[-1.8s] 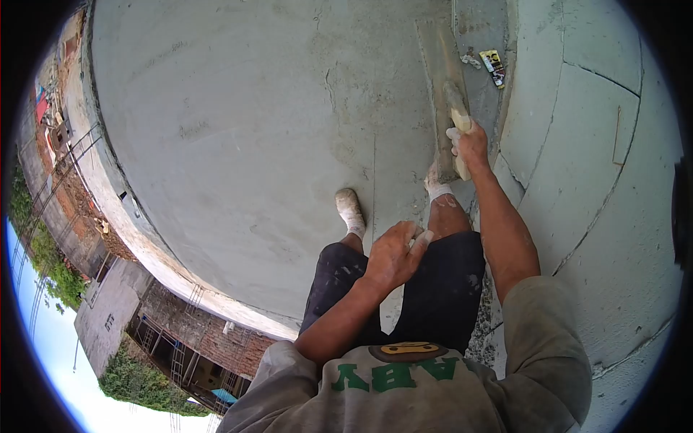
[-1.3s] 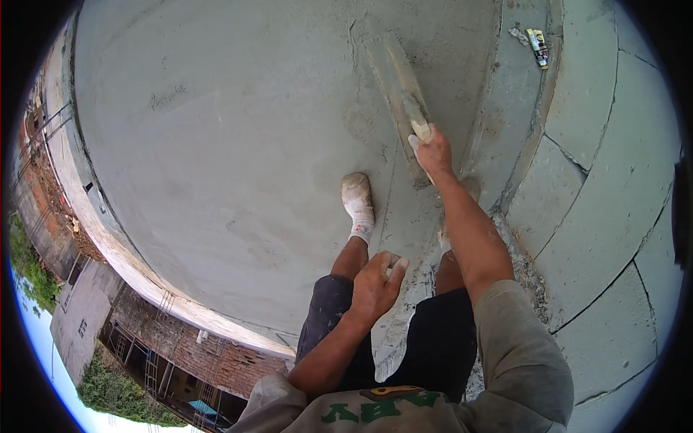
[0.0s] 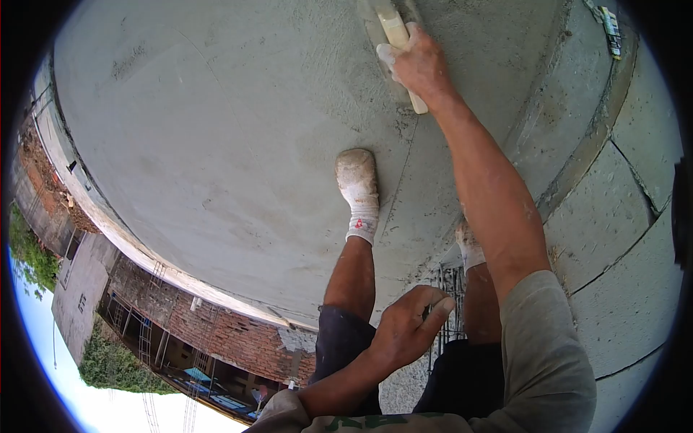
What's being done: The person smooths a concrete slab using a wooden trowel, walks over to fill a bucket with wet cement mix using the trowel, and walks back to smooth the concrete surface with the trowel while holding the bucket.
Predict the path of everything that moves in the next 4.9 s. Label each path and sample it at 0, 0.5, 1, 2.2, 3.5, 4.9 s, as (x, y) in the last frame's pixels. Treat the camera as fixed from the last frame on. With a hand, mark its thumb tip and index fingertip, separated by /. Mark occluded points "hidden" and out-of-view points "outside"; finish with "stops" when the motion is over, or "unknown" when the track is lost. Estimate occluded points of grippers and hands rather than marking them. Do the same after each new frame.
long wooden-handled trowel: (388, 15) (324, 63) (416, 42) (516, 66) (435, 174) hidden
left hand: (448, 306)/(443, 300) (453, 295)/(449, 288) (447, 310)/(442, 302) (445, 301)/(439, 298) (416, 311)/(407, 303) outside/(282, 419)
right hand: (383, 46)/(402, 37) (334, 92)/(349, 76) (407, 80)/(426, 85) (509, 92)/(503, 97) (449, 229)/(472, 209) unknown

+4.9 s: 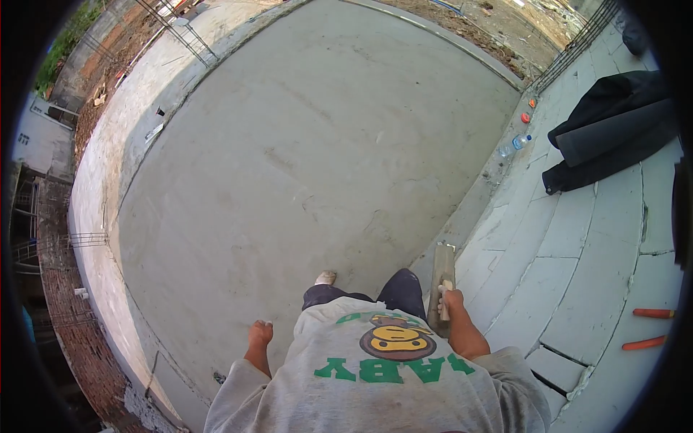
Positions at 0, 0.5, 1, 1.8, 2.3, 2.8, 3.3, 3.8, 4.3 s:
long wooden-handled trowel: (443, 281) (464, 232) (447, 249) (454, 260) (457, 263) (457, 264) (441, 257) (420, 249) (358, 270)
left hand: (270, 322)/(263, 325) (320, 399)/(322, 400) (300, 431)/outside outside outside outside outside stops
right hand: (439, 288)/(441, 296) (461, 240)/(468, 245) (454, 257)/(462, 258) (453, 261)/(459, 265) (458, 267)/(461, 271) (459, 270)/(462, 273) (452, 262)/(460, 259) (440, 255)/(449, 249) (439, 267)/(451, 258)

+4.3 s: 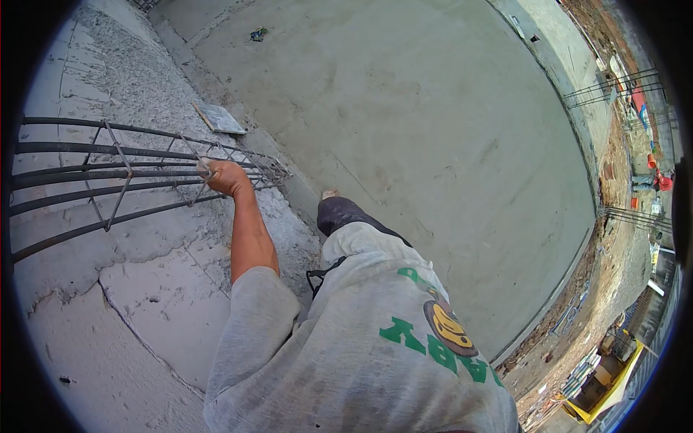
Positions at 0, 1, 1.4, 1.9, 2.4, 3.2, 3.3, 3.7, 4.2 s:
long wooden-handled trowel: (450, 244) (430, 125) (335, 23) (252, 5) outside outside outside outside outside
left hand: (210, 161)/(209, 162) (217, 166)/(210, 163) (222, 187)/(221, 185) (215, 200)/(223, 212) (218, 93)/(221, 105) (176, 21)/(178, 25) (169, 14)/(171, 19) outside outside
right hand: (447, 315)/(448, 323) (435, 129)/(446, 136) (335, 25)/(347, 30) (255, 3)/(266, 2) outside outside outside outside outside

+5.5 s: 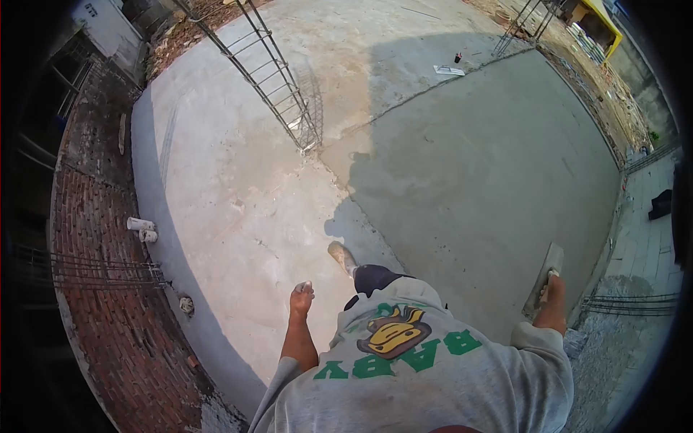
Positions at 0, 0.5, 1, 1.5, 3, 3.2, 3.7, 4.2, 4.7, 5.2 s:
long wooden-handled trowel: (548, 276) (338, 149) (294, 171) hidden (374, 2) outside outside outside outside outside
left hand: (309, 282)/(309, 285) (215, 283)/(223, 287) (171, 160)/(174, 165) (226, 57)/(229, 63) outside outside outside outside outside outside
right hand: (552, 269)/(544, 278) (342, 148)/(356, 158) (297, 170)/(304, 181) (271, 121)/(270, 130) (369, 1)/(372, 6) outside outside outside outside outside

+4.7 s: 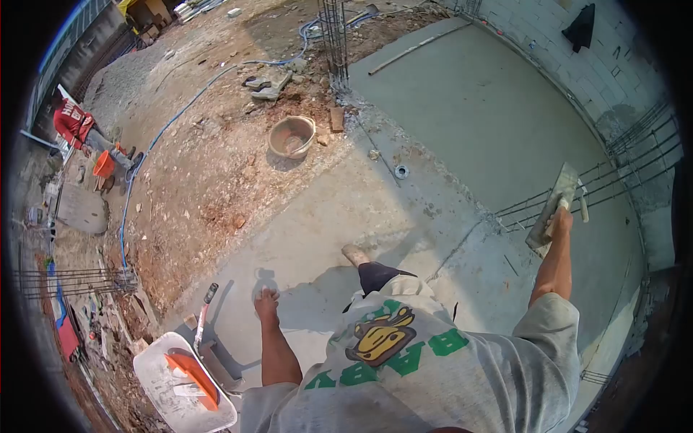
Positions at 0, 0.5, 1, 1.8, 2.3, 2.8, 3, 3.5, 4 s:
long wooden-handled trowel: (557, 204) (278, 155) (250, 119) (165, 98) (145, 87) (131, 78) (133, 86) (115, 97) (101, 107)
left hand: (265, 286)/(270, 289) (223, 252)/(229, 255) (164, 211)/(167, 214) (121, 158)/(124, 163) (121, 145)/(123, 150) (112, 131)/(114, 135) (113, 132)/(114, 136) (108, 134)/(109, 137) (107, 144)/(109, 146)
right hand: (559, 201)/(553, 210) (295, 149)/(296, 147) (255, 121)/(257, 124) (170, 96)/(171, 94) (166, 96)/(167, 97) (133, 77)/(134, 77) (133, 84)/(135, 83) (130, 87)/(133, 85) (102, 105)/(103, 104)

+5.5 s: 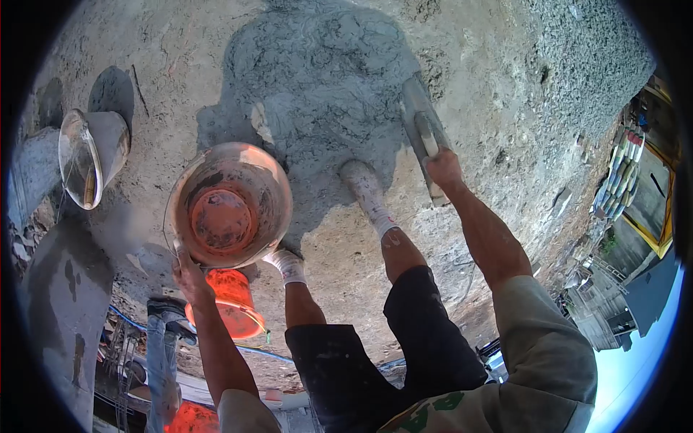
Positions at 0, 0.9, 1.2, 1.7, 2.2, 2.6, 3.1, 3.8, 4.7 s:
long wooden-handled trowel: (423, 132) (398, 146) (373, 180) (336, 184) (395, 103) (379, 95) (432, 124) (397, 275) outside
cement-stained faded orange bucket: (230, 206) (240, 189) (234, 192) (222, 208) (224, 199) (228, 200) (245, 206) (282, 265) outside
left hand: (177, 245)/(183, 239) (180, 209)/(189, 205) (185, 209)/(194, 215) (167, 244)/(177, 243) (164, 239)/(169, 234) (168, 239)/(172, 232) (204, 260)/(216, 251) (259, 326)/(264, 308) outside
right hand: (430, 157)/(432, 152) (396, 166)/(401, 157) (371, 210)/(381, 191) (360, 230)/(358, 208) (386, 122)/(389, 119) (374, 111)/(374, 108) (431, 147)/(433, 134) (439, 318)/(437, 288) outside

